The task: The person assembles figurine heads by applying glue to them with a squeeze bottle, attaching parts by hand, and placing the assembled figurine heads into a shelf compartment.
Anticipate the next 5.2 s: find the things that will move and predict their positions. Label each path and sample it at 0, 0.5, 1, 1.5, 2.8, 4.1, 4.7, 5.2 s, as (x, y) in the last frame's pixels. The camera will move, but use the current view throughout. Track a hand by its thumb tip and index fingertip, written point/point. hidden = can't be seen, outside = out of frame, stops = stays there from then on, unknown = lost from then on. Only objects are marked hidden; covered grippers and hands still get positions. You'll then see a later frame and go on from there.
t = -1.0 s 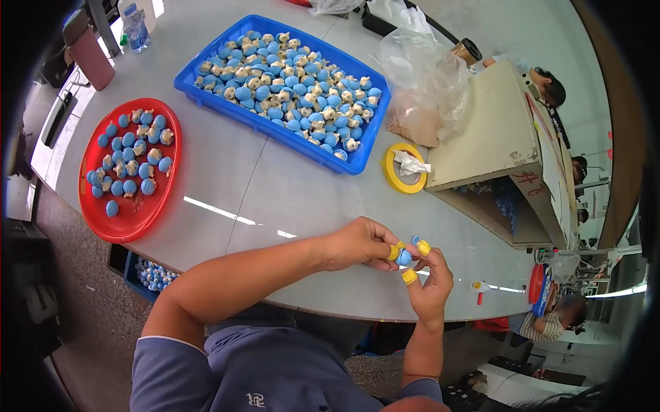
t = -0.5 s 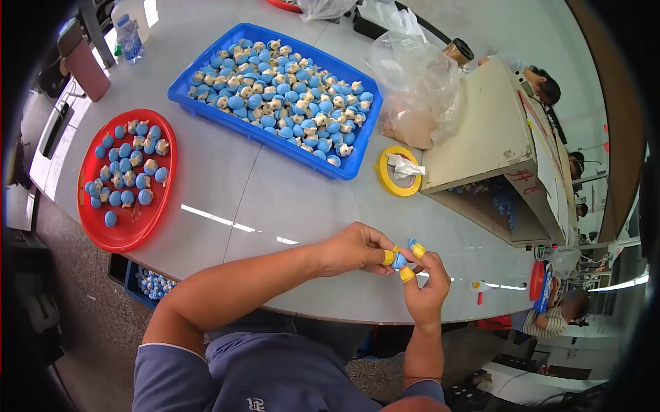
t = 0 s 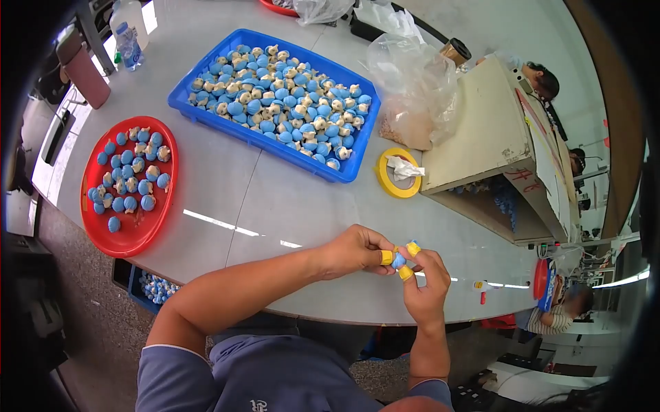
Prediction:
figurine head with blue cap: (397, 261) (398, 253) (385, 249) (379, 248) (403, 290) (381, 256) (377, 237) (379, 237)
left hand: (391, 257)/(399, 256) (392, 245)/(391, 249) (386, 235)/(382, 241) (381, 232)/(379, 239) (398, 291)/(398, 284) (384, 242)/(383, 245) (378, 225)/(378, 227) (379, 224)/(380, 226)
right hand: (404, 266)/(412, 249) (392, 255)/(402, 239) (393, 240)/(391, 250) (391, 238)/(392, 253) (401, 288)/(411, 292) (396, 244)/(396, 257) (430, 257)/(443, 244) (423, 258)/(432, 227)

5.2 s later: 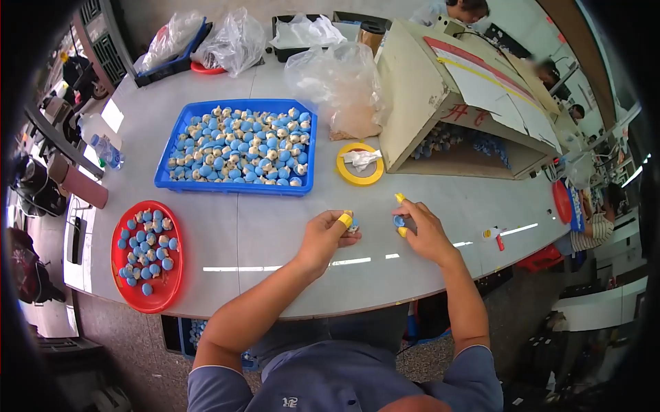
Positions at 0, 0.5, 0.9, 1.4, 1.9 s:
small blue cap piece: (398, 220) (423, 240) (562, 144) hidden hidden
right hand: (409, 229)/(402, 199) (423, 248)/(430, 210) (565, 153)/(582, 118) unknown

